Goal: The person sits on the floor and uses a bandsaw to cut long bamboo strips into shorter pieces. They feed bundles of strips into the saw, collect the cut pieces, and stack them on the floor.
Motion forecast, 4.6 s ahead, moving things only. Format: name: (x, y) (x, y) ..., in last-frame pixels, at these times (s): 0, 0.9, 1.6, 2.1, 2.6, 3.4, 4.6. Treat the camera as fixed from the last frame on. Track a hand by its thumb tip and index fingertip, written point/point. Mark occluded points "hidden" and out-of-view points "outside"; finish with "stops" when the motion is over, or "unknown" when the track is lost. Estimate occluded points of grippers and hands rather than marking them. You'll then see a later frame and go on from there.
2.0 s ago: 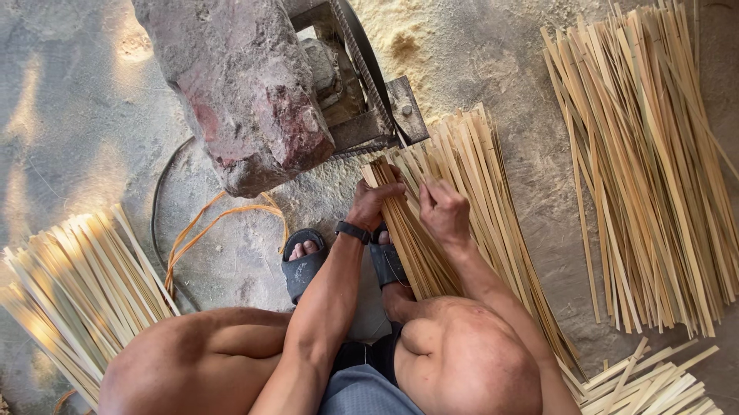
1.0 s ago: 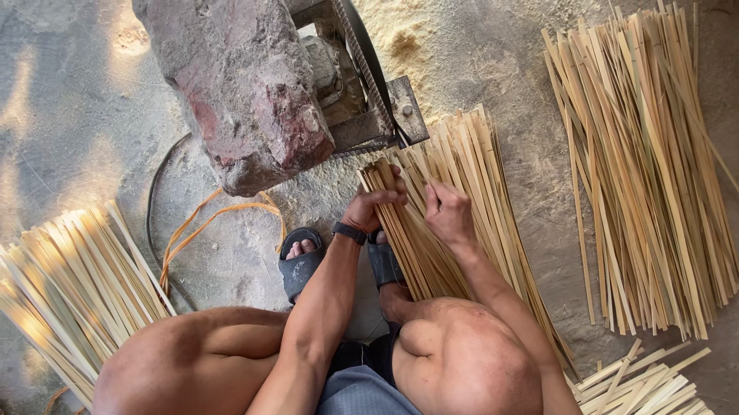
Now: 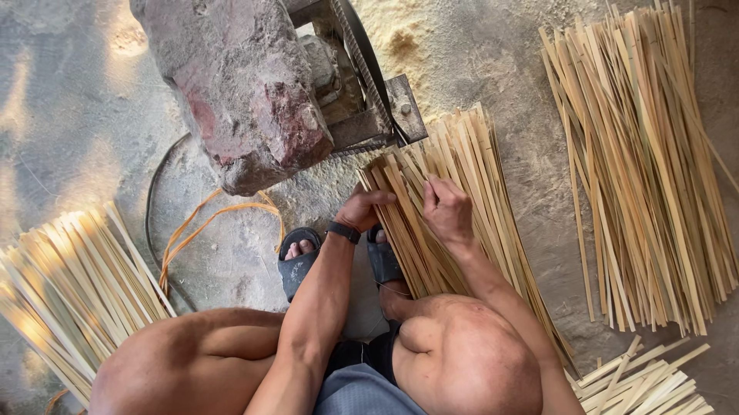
left hand: (393, 191)/(394, 170) (401, 186)/(393, 180) (401, 187)/(397, 171) (402, 182)/(392, 175) (403, 182)/(400, 182) (402, 176)/(401, 168) (400, 187)/(400, 166)
right hand: (426, 182)/(427, 175) (416, 173)/(417, 165) (424, 190)/(424, 183) (431, 184)/(429, 182) (430, 207)/(435, 195) (424, 214)/(433, 204) (411, 164)/(411, 159)

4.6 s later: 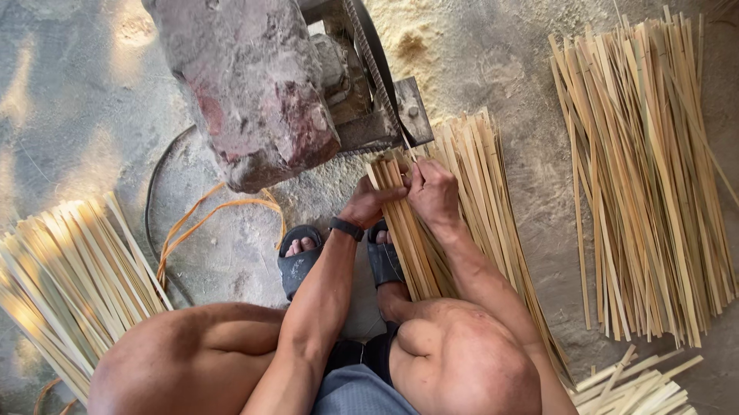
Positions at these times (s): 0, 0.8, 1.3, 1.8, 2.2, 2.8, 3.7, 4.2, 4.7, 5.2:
right hand: (415, 165)/(414, 160) (433, 208)/(435, 193) (413, 159)/(413, 157) (436, 210)/(430, 206) (425, 179)/(422, 177) (423, 212)/(426, 199) (430, 170)/(429, 170) (433, 207)/(445, 193) (414, 164)/(414, 159) (424, 197)/(424, 188)

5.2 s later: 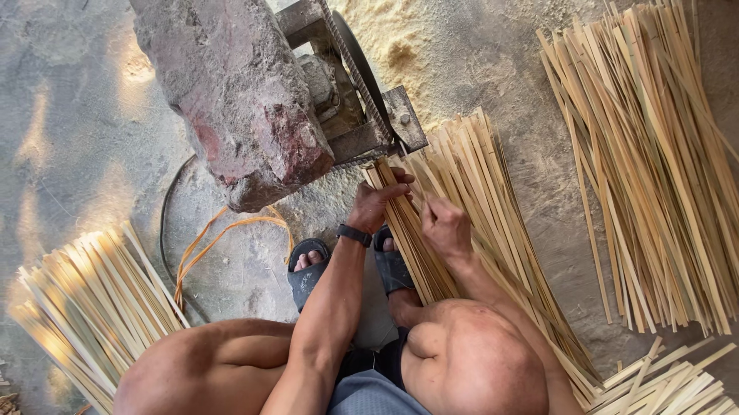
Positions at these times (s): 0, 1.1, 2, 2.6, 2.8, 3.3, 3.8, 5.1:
left hand: (402, 186)/(401, 173) (403, 188)/(400, 184) (401, 183)/(401, 178) (402, 192)/(401, 189) (402, 187)/(401, 181) (405, 193)/(404, 184) (412, 193)/(407, 193) (404, 182)/(403, 179)
right hand: (424, 203)/(424, 195) (409, 166)/(410, 163) (424, 181)/(424, 178) (412, 170)/(413, 165) (428, 185)/(427, 179) (417, 175)/(416, 168) (424, 219)/(427, 208) (429, 188)/(428, 179)

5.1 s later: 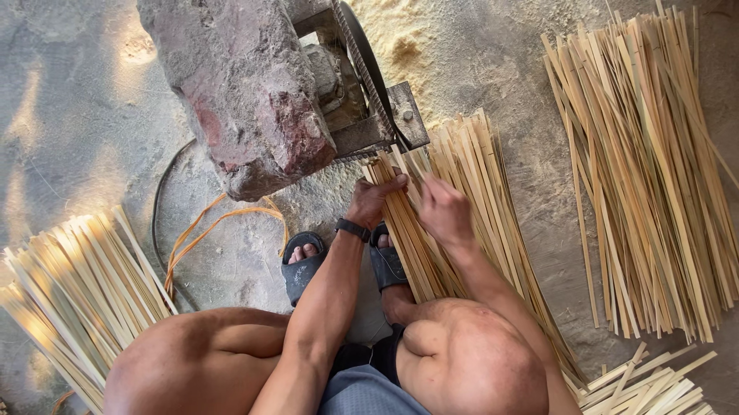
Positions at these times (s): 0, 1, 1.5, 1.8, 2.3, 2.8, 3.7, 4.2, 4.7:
single bamboo strip: hidden (474, 262) (499, 270) stops
left hand: (403, 180)/(401, 177) (409, 184)/(408, 177) (406, 189)/(401, 186) (412, 186)/(406, 191) (404, 185)/(402, 188) (403, 190)/(405, 177) (402, 193)/(400, 187) (411, 186)/(410, 179) (406, 185)/(394, 186)
right hand: (427, 186)/(426, 178) (422, 217)/(427, 204) (414, 177)/(415, 169) (425, 212)/(422, 209) (413, 172)/(413, 164) (425, 187)/(421, 190) (415, 174)/(416, 160) (428, 209)/(427, 201) (419, 182)/(420, 174)

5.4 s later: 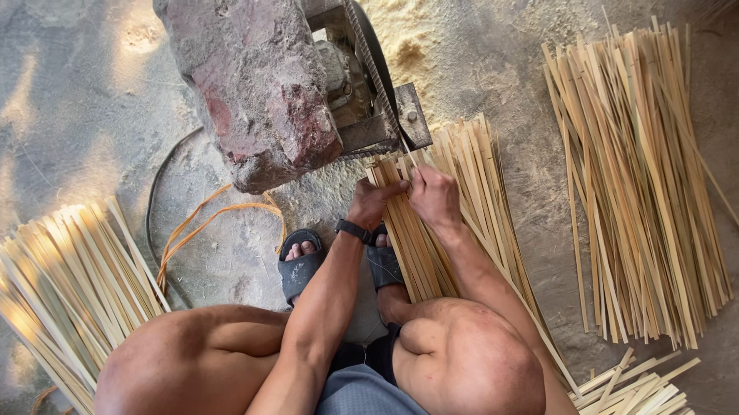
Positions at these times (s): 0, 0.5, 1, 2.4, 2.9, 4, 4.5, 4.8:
left hand: (407, 184)/(400, 182) (406, 191)/(406, 177) (411, 183)/(410, 177) (399, 180)/(400, 179) (411, 181)/(411, 179) (406, 189)/(406, 183) (414, 190)/(415, 181) (406, 191)/(404, 185)
right hand: (416, 171)/(415, 173) (424, 182)/(424, 174) (433, 218)/(439, 204) (424, 180)/(426, 178) (431, 214)/(437, 203) (419, 175)/(419, 176) (432, 209)/(433, 200) (416, 165)/(416, 161)

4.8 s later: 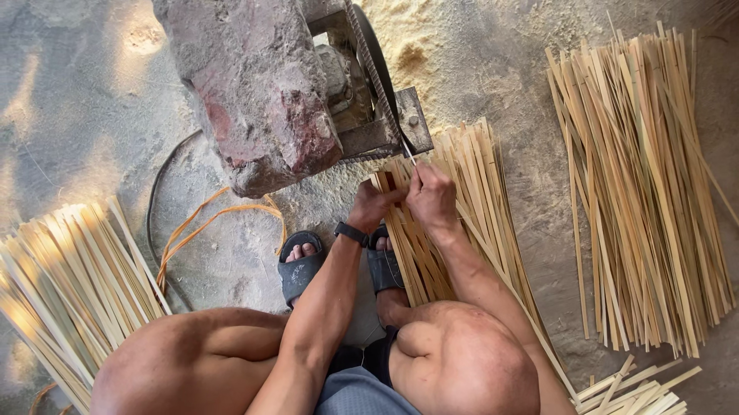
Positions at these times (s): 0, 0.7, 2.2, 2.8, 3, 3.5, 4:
right hand: (415, 166)/(415, 162) (416, 167)/(414, 170) (430, 215)/(427, 207) (418, 175)/(418, 166) (427, 217)/(431, 209) (417, 174)/(415, 178) (435, 211)/(435, 200)

